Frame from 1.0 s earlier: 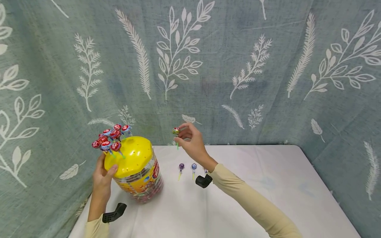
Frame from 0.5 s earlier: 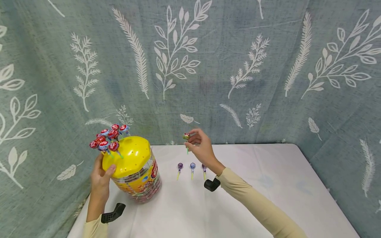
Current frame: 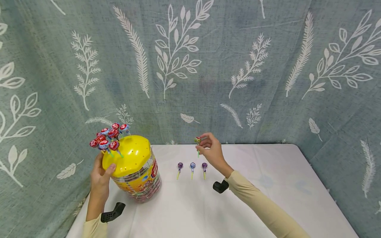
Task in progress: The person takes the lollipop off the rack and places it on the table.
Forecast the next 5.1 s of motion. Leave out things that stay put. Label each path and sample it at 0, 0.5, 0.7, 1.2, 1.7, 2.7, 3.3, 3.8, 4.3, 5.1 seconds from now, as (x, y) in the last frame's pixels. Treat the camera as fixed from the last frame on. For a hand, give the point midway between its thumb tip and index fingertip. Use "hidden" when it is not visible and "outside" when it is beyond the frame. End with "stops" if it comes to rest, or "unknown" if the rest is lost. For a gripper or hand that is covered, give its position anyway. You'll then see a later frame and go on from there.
green lollipop: (198, 141) (207, 150) (209, 154) (213, 162) (214, 166) stops
right hand: (191, 142) (200, 151) (203, 155) (208, 164) (209, 167) (196, 153) (181, 145) (168, 139) (152, 132) (124, 128)

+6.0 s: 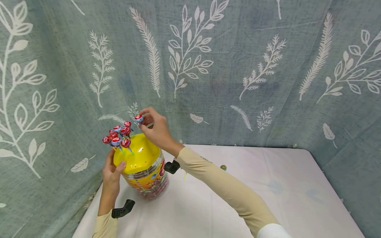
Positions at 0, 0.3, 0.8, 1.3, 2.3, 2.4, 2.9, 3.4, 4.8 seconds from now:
blue lollipop with yellow stick: (139, 119) (148, 120) (165, 127) (180, 133) (206, 143) (209, 143) (220, 148) (229, 156) (230, 169)
right hand: (134, 120) (143, 121) (158, 129) (174, 135) (198, 144) (201, 145) (212, 149) (220, 157) (222, 164)

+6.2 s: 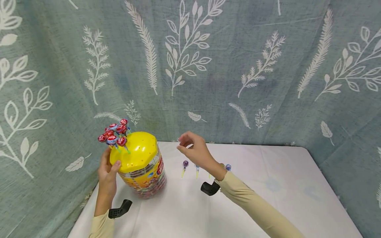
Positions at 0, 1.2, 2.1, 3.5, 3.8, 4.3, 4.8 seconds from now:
red lollipop with green stick: (121, 141) (122, 141) (147, 128) (216, 144) (226, 151) (236, 160) (239, 166)
right hand: (171, 144) (117, 141) (139, 129) (208, 146) (218, 151) (228, 160) (232, 167)

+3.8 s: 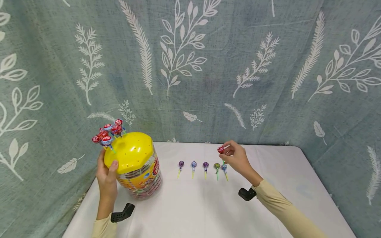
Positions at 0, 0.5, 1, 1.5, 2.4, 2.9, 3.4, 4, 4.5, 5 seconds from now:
red lollipop with green stick: (221, 151) (231, 160) (235, 166) (233, 169) stops
right hand: (213, 151) (223, 160) (227, 167) (227, 164) (199, 144) (174, 134) (148, 130) (117, 129) (112, 132) (115, 126)

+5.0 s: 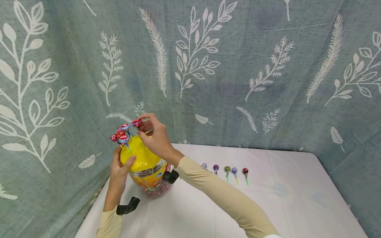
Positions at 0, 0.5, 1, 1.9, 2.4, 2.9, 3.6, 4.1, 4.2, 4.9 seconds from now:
red lollipop with yellow stick: (138, 124) (154, 125) (165, 131) (174, 146) (176, 154) (179, 165) (183, 179) (185, 184) (185, 185) (182, 187)
right hand: (133, 125) (148, 127) (159, 133) (168, 148) (169, 156) (171, 167) (175, 181) (178, 186) stops

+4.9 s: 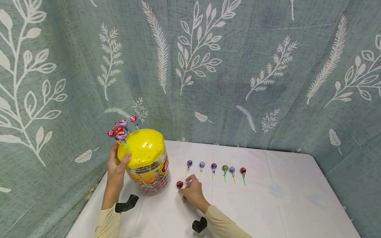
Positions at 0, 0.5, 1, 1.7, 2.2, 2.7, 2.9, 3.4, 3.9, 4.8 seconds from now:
blue lollipop with red top: (133, 119) (133, 119) (133, 119) (133, 119) (133, 119) (133, 119) (133, 119) (134, 119) (137, 112) (157, 117)
right hand: (176, 185) (175, 173) (172, 153) (159, 133) (145, 123) (130, 119) (127, 120) (128, 121) (130, 114) (150, 120)

